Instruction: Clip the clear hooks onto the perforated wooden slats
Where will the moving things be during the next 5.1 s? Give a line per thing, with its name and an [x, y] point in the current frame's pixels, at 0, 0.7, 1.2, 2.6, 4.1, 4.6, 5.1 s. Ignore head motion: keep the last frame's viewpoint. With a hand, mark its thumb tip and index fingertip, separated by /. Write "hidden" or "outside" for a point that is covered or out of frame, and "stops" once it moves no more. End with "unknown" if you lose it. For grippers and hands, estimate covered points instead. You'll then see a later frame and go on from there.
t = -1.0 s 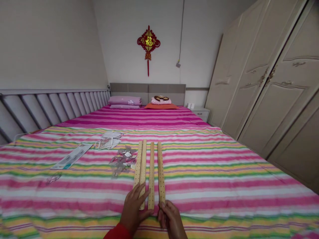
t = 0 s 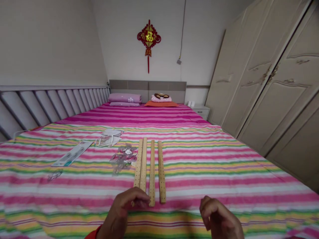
left hand: [120, 211]/[146, 202] [135, 168]/[135, 167] [131, 165]/[135, 165] [165, 183]/[163, 181] [156, 194]/[164, 184] [158, 195]/[165, 185] [129, 162]/[131, 161]
right hand: [228, 220]/[206, 220] [191, 180]/[195, 201] [184, 187]/[187, 208] [164, 182]/[166, 185] [164, 180]/[168, 186] [164, 182]/[167, 184] [166, 177]/[169, 187]

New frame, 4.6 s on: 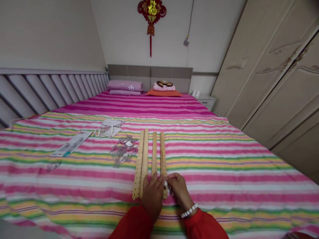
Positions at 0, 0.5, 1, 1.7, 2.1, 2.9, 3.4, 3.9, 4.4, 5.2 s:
clear hook with white centre: hidden hidden hidden [144, 157] [162, 176] [165, 167] [165, 168] [164, 168] stops
left hand: [159, 188]/[167, 178] [130, 155]/[132, 153] [124, 155]/[127, 155] [145, 156]/[142, 155] [166, 174]/[164, 172] [167, 165]/[163, 164] [163, 166]/[164, 166] [161, 166]/[163, 166] [162, 169]/[166, 169] [163, 173]/[165, 167]
right hand: [166, 176]/[169, 178] [168, 172]/[171, 182] [168, 172]/[171, 182] [170, 172]/[172, 181] [172, 170]/[170, 172] [167, 166]/[169, 169] [166, 165]/[170, 169] stops

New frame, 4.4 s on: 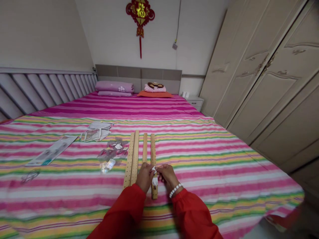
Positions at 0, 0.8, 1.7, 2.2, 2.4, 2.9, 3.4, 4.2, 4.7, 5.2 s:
clear hook with white centre: hidden hidden hidden [116, 143] [115, 140] [148, 158] [157, 155] [155, 154] stops
left hand: [152, 170]/[156, 170] [153, 174]/[155, 168] [118, 146]/[121, 145] [112, 145]/[114, 145] [117, 143]/[116, 142] [146, 163]/[149, 162] [156, 156]/[152, 154] [154, 157]/[155, 157] [151, 162]/[154, 160] [151, 161]/[154, 159]
right hand: [155, 166]/[159, 171] [155, 166]/[159, 171] [157, 161]/[158, 170] [157, 162]/[159, 170] [157, 162]/[159, 171] [153, 163]/[155, 164] [156, 157]/[156, 158] stops

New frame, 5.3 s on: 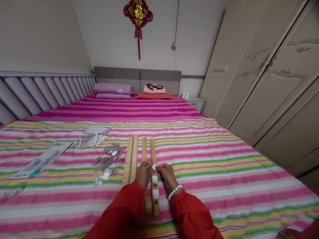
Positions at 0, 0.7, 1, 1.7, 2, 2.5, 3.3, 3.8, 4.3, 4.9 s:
perforated wooden slat: [155, 174] [155, 174] [155, 175] [154, 175] [155, 185] [155, 184] [156, 187] [157, 191] stops
clear hook with white centre: [154, 168] [153, 169] [153, 169] [155, 188] stops
clear hook with white centre: hidden hidden hidden hidden hidden hidden [125, 155] [158, 182] [163, 180] [160, 172]
left hand: [151, 169]/[155, 167] [151, 170]/[156, 168] [152, 171]/[157, 167] [147, 174]/[156, 166] [149, 185]/[158, 176] [119, 152]/[122, 152] [127, 150]/[126, 150] [156, 179]/[161, 178] [155, 175]/[152, 170] [158, 168]/[155, 167]
right hand: [156, 167]/[158, 168] [155, 165]/[158, 169] [155, 166]/[158, 168] [155, 163]/[159, 171] [156, 171]/[160, 180] [157, 172]/[161, 181] [159, 171]/[162, 179] [161, 171]/[159, 174] [163, 173]/[162, 173] [160, 165]/[160, 167]

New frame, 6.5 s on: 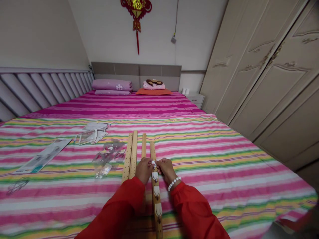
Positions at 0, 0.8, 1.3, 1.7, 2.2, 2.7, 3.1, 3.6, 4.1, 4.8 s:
clear hook with white centre: [154, 164] [152, 165] [153, 173] stops
clear hook with white centre: hidden hidden hidden hidden hidden hidden hidden [110, 147] [150, 162] [159, 166]
left hand: [152, 164]/[154, 161] [153, 164]/[154, 162] [150, 160]/[153, 158] [149, 169]/[155, 162] [127, 158]/[131, 155] [122, 152]/[122, 152] [121, 150]/[120, 151] [106, 146]/[107, 145] [149, 162]/[151, 158] [158, 165]/[156, 162]

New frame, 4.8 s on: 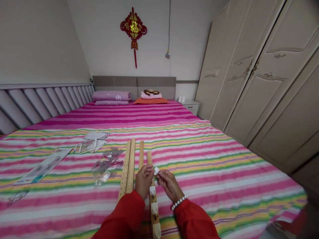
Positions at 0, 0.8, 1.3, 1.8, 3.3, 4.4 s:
clear hook with white centre: [156, 171] [150, 163] [150, 166] stops
left hand: [155, 169]/[153, 167] [151, 163]/[149, 162] [150, 167]/[149, 166] [149, 168]/[149, 167] [149, 171]/[153, 168] [109, 154]/[109, 157]
right hand: [159, 172]/[159, 174] [152, 163]/[153, 165] [152, 164]/[154, 167] [152, 164]/[155, 167] unknown

